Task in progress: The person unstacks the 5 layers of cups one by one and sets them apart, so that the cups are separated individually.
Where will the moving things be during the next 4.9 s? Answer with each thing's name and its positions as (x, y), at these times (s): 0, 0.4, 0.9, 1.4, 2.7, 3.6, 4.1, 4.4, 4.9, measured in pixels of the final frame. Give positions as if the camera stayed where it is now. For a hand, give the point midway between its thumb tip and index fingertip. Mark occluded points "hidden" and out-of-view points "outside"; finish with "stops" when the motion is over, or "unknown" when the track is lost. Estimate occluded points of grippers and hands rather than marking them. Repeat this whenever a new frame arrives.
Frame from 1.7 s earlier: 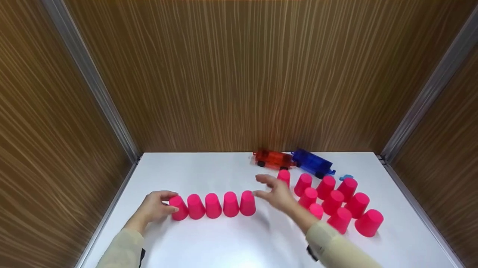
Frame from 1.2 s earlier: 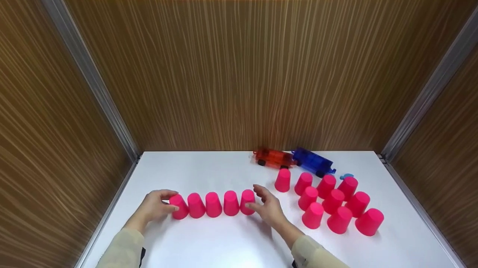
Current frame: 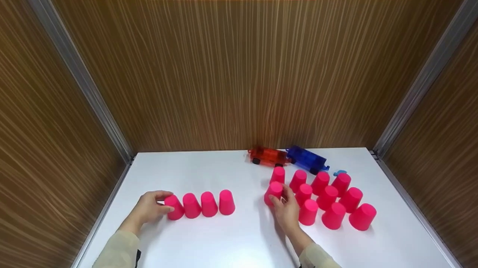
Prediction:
pink plastic cup: (226, 203) (226, 203) (226, 203) (226, 203) (226, 203) (246, 205) (274, 209) (279, 211) (281, 211)
right hand: (280, 187) (284, 187) (285, 188) (285, 188) (230, 189) (250, 195) (278, 199) (283, 201) (285, 202)

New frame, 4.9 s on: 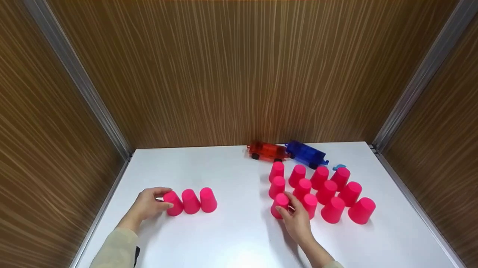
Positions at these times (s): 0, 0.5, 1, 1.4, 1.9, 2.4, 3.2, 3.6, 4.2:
pink plastic cup: (208, 200) (208, 200) (208, 200) (208, 200) (208, 200) (208, 200) (213, 199) (222, 194) (244, 169)
right hand: (284, 197) (285, 196) (286, 189) (263, 180) (221, 183) (208, 190) (215, 191) (225, 185) (245, 162)

